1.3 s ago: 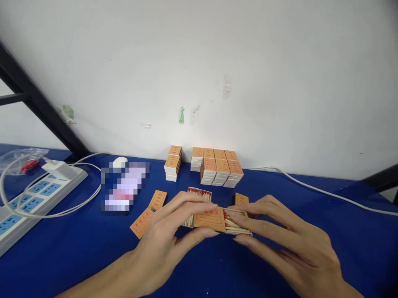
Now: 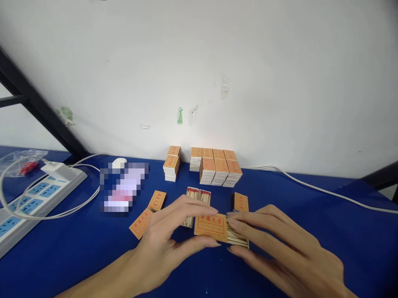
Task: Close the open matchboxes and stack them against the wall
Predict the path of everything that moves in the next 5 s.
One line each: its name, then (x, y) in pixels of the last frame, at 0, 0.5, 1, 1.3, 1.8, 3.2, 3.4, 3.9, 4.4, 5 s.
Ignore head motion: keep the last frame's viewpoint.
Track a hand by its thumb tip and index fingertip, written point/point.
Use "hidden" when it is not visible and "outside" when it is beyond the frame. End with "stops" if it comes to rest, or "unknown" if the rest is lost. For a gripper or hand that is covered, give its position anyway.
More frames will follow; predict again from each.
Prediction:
orange matchbox sleeve: (211, 227) (217, 245) (227, 282) (249, 207) (242, 201) stops
tray of matches: (236, 233) (240, 259) hidden hidden hidden hidden hidden hidden hidden hidden
orange matchbox sleeve: (157, 200) (157, 200) (157, 200) (157, 200) (157, 200) hidden hidden (174, 193) (195, 207) (201, 209)
tray of matches: (187, 221) (187, 221) (187, 221) (187, 221) (187, 221) (185, 216) (183, 225) (191, 242) (200, 242) (225, 215)
left hand: (216, 245)/(220, 215) (224, 271)/(222, 209) outside/(234, 220) (210, 222)/(212, 204) (207, 219)/(210, 204) (158, 201)/(163, 197) (158, 201)/(164, 194) (168, 196)/(172, 182) (196, 214)/(202, 189) (197, 217)/(209, 196)
right hand: (239, 238)/(231, 225) (228, 289)/(223, 234) outside/(212, 273) (236, 213)/(247, 196) (234, 206)/(238, 190) (185, 285)/(178, 238) (193, 280)/(182, 245) (215, 253)/(199, 240) (206, 247)/(196, 240) (230, 222)/(224, 208)

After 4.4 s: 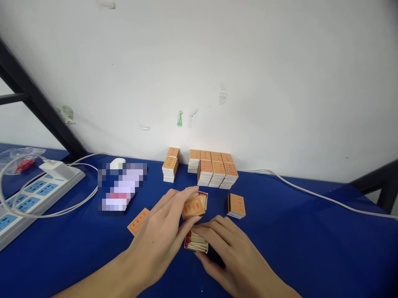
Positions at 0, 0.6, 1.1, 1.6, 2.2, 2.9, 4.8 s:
orange matchbox sleeve: (193, 207) (198, 209) (201, 217) (203, 221) (215, 264) (214, 276) (240, 201)
tray of matches: (197, 241) (220, 214) (221, 220) (221, 224) (236, 271) hidden hidden
left hand: (193, 214)/(199, 190) (194, 217)/(206, 197) (198, 223)/(211, 201) (203, 229)/(216, 205) (221, 295)/(218, 198) outside/(222, 208) unknown
right hand: (202, 247)/(193, 240) (226, 222)/(220, 208) (227, 226)/(219, 211) (226, 234)/(218, 213) outside/(216, 238) outside/(198, 262) (233, 208)/(233, 191)

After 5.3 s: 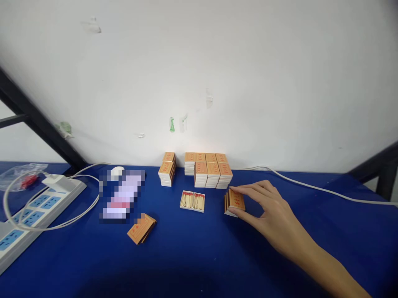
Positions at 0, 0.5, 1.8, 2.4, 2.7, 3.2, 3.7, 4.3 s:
orange matchbox sleeve: (147, 233) hidden (153, 242) (192, 245) (194, 237) (192, 239) (191, 224) (192, 229)
tray of matches: (198, 202) (198, 202) (203, 213) (209, 223) (208, 220) (210, 220) (209, 224) (209, 228)
right hand: (231, 206)/(230, 190) (230, 207)/(229, 191) (212, 233)/(198, 226) (224, 224)/(215, 223) (219, 225)/(211, 214) (219, 225)/(212, 209) (219, 230)/(210, 214) (219, 234)/(208, 219)

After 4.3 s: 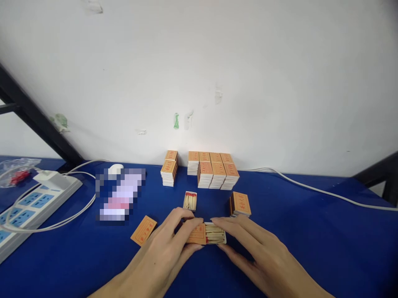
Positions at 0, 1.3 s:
left hand: (196, 239)/(207, 223) (205, 237)/(210, 225)
right hand: (226, 240)/(213, 223) (245, 247)/(215, 238)

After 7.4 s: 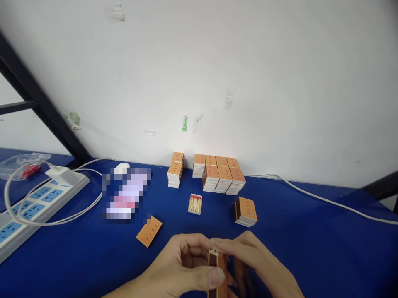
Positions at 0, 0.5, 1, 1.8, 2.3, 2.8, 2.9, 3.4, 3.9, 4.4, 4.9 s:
orange matchbox sleeve: (217, 275) (218, 275) (222, 266) (216, 272) (214, 265) (213, 264) (213, 264) (225, 255) (222, 245) (225, 248) (224, 249)
left hand: (229, 274)/(231, 262) (230, 277)/(230, 263) (224, 247)/(240, 248) (229, 269)/(221, 262) (226, 264)/(219, 256) (227, 266)/(218, 258) (228, 266)/(219, 258) (232, 297)/(224, 229) (225, 276)/(218, 227) (227, 279)/(221, 228) (225, 276)/(221, 233)

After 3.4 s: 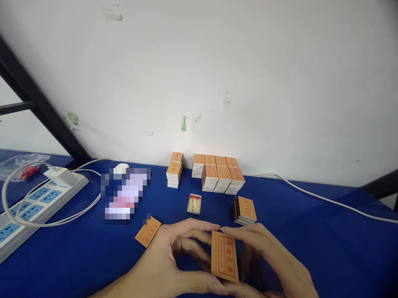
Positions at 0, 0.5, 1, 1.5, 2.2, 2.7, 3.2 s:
orange matchbox sleeve: (225, 256) (222, 245) (224, 248) (223, 249) (220, 247) (224, 249) (217, 250)
left hand: (231, 297)/(223, 230) (224, 277)/(217, 227) (226, 279)/(220, 228) (224, 277)/(220, 234) (225, 268)/(219, 232) (227, 276)/(223, 232) (220, 250)/(220, 230)
right hand: (220, 283)/(225, 235) (229, 266)/(231, 224) (229, 270)/(233, 225) (232, 261)/(241, 212) (236, 271)/(221, 237) (229, 265)/(223, 228) (228, 257)/(223, 231)

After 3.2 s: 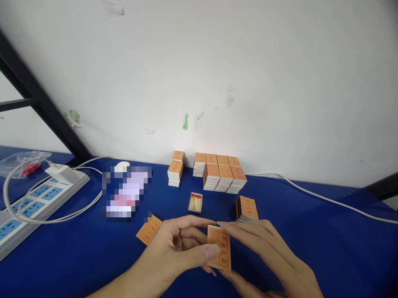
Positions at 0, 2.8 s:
orange matchbox sleeve: (219, 248) (212, 264)
left hand: (222, 248)/(221, 229) (227, 269)/(216, 265)

